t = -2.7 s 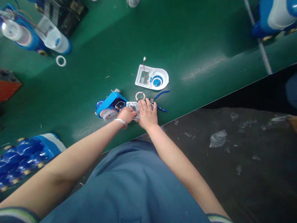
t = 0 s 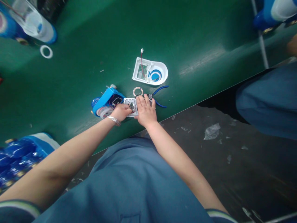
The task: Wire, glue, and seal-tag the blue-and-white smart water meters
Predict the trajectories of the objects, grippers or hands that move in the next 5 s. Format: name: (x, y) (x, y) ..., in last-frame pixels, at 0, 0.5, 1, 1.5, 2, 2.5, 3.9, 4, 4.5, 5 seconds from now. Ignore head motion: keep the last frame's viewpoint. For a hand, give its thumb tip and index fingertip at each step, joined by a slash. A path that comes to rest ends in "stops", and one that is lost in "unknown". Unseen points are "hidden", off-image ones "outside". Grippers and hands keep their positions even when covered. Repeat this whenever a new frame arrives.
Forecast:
white meter cover with blue cap: (135, 108) (136, 107) (133, 108) (133, 108) (132, 108) (132, 110) (128, 114) stops
blue-handled cutting pliers: (156, 97) (156, 97) (156, 97) (156, 97) (156, 97) (156, 97) (160, 101) (160, 101) (126, 101) (124, 102)
left hand: (131, 111)/(128, 113) (129, 109)/(126, 114) (127, 115)/(128, 114) (124, 118)/(126, 117) (117, 116)/(119, 113) (115, 115)/(117, 113) (123, 110)/(123, 110) (123, 110)/(124, 109) (123, 108)/(125, 109) (121, 110)/(122, 110)
right hand: (136, 114)/(137, 97) (136, 115)/(137, 97) (136, 114)/(137, 97) (136, 115)/(137, 97) (135, 114)/(137, 97) (135, 116)/(141, 99) (166, 106)/(163, 102) (166, 106)/(163, 104) (127, 110)/(129, 106) (125, 106)/(127, 106)

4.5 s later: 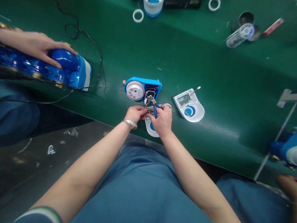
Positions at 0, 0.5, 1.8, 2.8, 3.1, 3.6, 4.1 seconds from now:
blue-handled cutting pliers: (155, 107) (153, 105) (154, 113) stops
left hand: (148, 109)/(147, 110) (144, 108)/(145, 109) (144, 105)/(143, 108) (142, 106)/(139, 108) (142, 106)/(139, 108) (145, 105)/(142, 108) (145, 106)/(144, 108)
right hand: (149, 113)/(153, 111) (150, 109)/(151, 110) (154, 117)/(154, 115) (151, 119)/(152, 116) (151, 118)/(153, 117) (149, 120)/(152, 122) (149, 118)/(150, 119)

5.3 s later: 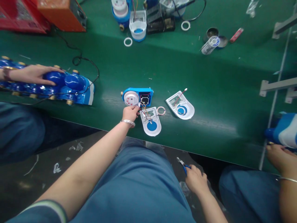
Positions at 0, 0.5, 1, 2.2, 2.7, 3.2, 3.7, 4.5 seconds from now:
blue-handled cutting pliers: (184, 167) (182, 161) (168, 145) (149, 112) (150, 118) stops
left hand: (138, 107)/(140, 109) (142, 114)/(142, 112) (153, 131)/(152, 125) (141, 107)/(141, 108) (140, 110)/(140, 113) (143, 111)/(142, 114) (144, 111)/(142, 116) (143, 114)/(143, 117)
right hand: (191, 174)/(185, 168) (183, 169)/(178, 160) (167, 160)/(161, 147) (147, 121)/(142, 116) (150, 124)/(145, 119) (150, 125)/(146, 122) (153, 124)/(149, 123) (150, 128)/(147, 126)

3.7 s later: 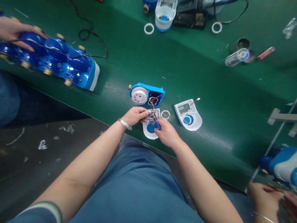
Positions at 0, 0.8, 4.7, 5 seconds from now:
blue-handled cutting pliers: (157, 123) (158, 124) (202, 143) (187, 134)
left hand: (151, 113)/(148, 117) (150, 116)/(147, 119) (154, 75)/(155, 59) (145, 95)/(142, 83)
right hand: (156, 128)/(152, 126) (155, 133)/(151, 129) (189, 142)/(195, 142) (195, 126)/(205, 122)

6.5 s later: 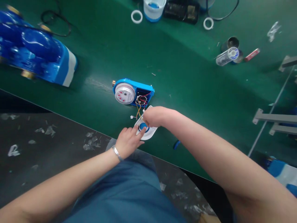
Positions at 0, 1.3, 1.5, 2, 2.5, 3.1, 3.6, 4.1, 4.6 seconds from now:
left hand: (141, 141)/(145, 128) (150, 139)/(152, 136) (150, 138)/(152, 136) (130, 117)/(134, 113) (142, 123)/(141, 124) (151, 124)/(150, 125) (145, 142)/(146, 135) (146, 140)/(143, 140) (146, 141)/(142, 141)
right hand: (150, 123)/(151, 125) (152, 117)/(152, 120) (152, 118)/(153, 120) (150, 117)/(153, 116) (141, 127)/(141, 128) (144, 130)/(146, 129) (159, 123)/(160, 126) (154, 121)/(156, 125) (157, 122)/(158, 125)

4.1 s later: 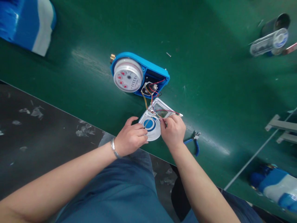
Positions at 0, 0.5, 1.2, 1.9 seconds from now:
white meter cover with blue cap: (155, 119) (156, 119) (154, 118) (160, 124)
left hand: (149, 141)/(146, 140) (149, 141)/(144, 140) (152, 139)/(152, 135) (161, 102)/(152, 108)
right hand: (162, 117)/(162, 122) (164, 119)/(164, 122) (164, 115)/(165, 117) (179, 114)/(179, 112)

